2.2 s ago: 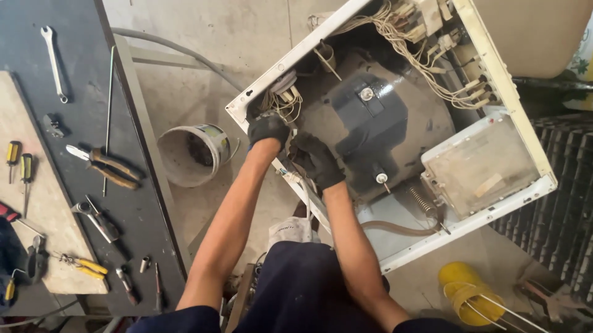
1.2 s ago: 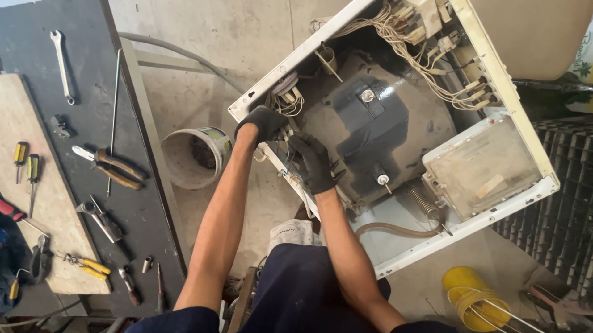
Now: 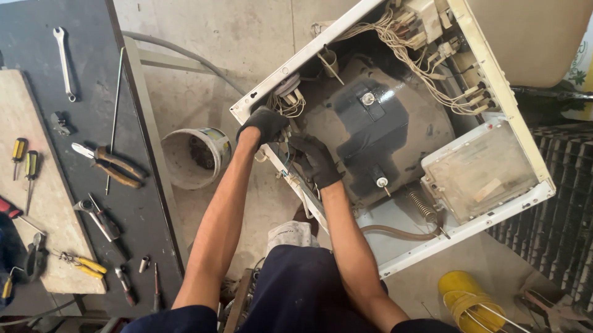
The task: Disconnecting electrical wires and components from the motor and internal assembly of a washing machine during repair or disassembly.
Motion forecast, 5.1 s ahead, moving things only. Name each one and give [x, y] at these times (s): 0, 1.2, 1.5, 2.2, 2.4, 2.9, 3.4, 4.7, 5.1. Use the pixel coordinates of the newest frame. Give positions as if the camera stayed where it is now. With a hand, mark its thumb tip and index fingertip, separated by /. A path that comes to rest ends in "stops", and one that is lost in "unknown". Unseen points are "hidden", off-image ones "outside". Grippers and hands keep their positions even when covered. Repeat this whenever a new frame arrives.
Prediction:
left hand: [288, 135]/[284, 137] [292, 131]/[285, 137] [285, 142]/[279, 136] [290, 125]/[286, 131] [290, 125]/[286, 131] [292, 126]/[286, 130] [293, 121]/[285, 127] [291, 125]/[288, 131] [291, 126]/[288, 131]

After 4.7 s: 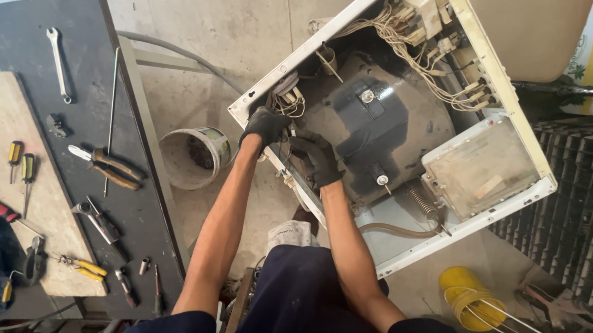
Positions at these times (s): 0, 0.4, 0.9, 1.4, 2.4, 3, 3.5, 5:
right hand: [289, 139]/[294, 134] [290, 141]/[294, 133] [292, 140]/[296, 133] [288, 136]/[295, 127] [292, 135]/[289, 136] [289, 130]/[292, 136] [293, 130]/[287, 137] [283, 148]/[275, 143]

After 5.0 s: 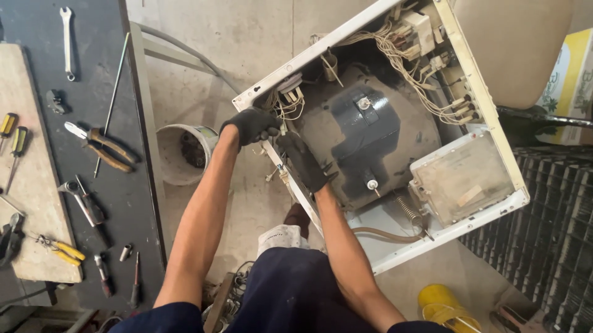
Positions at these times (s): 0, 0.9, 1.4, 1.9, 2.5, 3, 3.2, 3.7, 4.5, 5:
left hand: [280, 122]/[280, 126] [285, 123]/[284, 126] [286, 127]/[279, 134] [285, 125]/[279, 124] [283, 123]/[282, 124] [288, 126]/[278, 121] [282, 127]/[276, 114] [279, 122]/[277, 112] [282, 134]/[280, 141] [285, 139]/[287, 150]
right hand: [281, 139]/[274, 135] [282, 129]/[275, 133] [281, 149]/[285, 138] [279, 145]/[286, 138] [280, 147]/[286, 140] [278, 144]/[283, 136] [272, 140]/[280, 134] [276, 145]/[277, 139] [275, 123]/[275, 126] [262, 125]/[266, 127]

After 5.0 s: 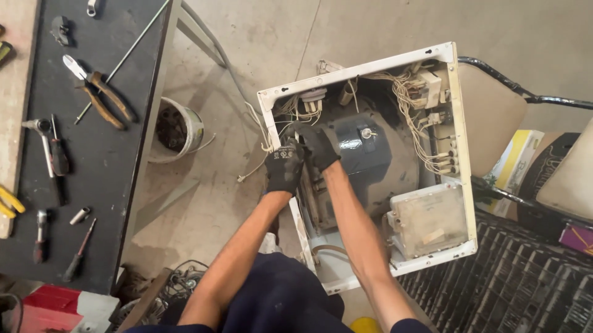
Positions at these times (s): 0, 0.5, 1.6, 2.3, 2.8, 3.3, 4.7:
white power cord with blue lead: [266, 146] [266, 146] [271, 174] [278, 173] [276, 171] [280, 170] [280, 177]
left hand: [297, 146]/[295, 156] [294, 152]/[295, 162] [267, 168]/[260, 174] [287, 175]/[281, 175] [279, 173]/[279, 182] [280, 172]/[280, 170] [273, 177]/[270, 180]
right hand: [287, 126]/[286, 129] [292, 135]/[291, 137] [299, 134]/[298, 132] [286, 154]/[293, 148] [287, 153]/[287, 152] [286, 158]/[286, 156] [283, 161]/[282, 152]

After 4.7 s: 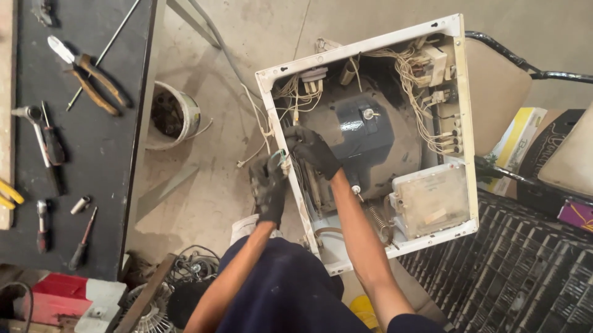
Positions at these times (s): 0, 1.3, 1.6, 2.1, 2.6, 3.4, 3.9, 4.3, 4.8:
wire bundle with white connector: [295, 120] [309, 126] [304, 127] [302, 123] [302, 126] [302, 116] stops
left hand: [273, 160]/[271, 163] [298, 106]/[301, 103] [313, 106]/[296, 114] [308, 108]/[301, 109] [306, 112]/[298, 107] [314, 106]/[298, 103] [315, 115]/[297, 111] [297, 119]/[292, 114] [287, 116]/[285, 118]
right hand: [284, 142]/[282, 134] [311, 135]/[306, 131] [305, 136]/[304, 132] [303, 131]/[302, 130] [307, 129]/[305, 130] [309, 122]/[306, 123] [306, 122]/[305, 122] [310, 127]/[306, 130] [309, 126]/[305, 130]

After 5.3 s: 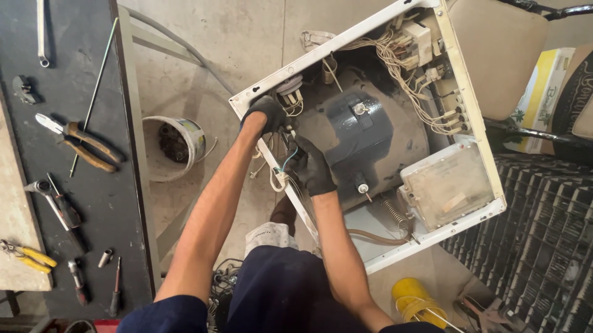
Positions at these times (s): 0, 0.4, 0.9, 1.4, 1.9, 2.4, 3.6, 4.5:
left hand: [277, 127]/[276, 127] [286, 129]/[277, 127] [285, 127]/[282, 124] [288, 121]/[284, 119] [290, 123]/[284, 122] [289, 122]/[284, 121] [289, 122]/[285, 120] [293, 118]/[287, 129]

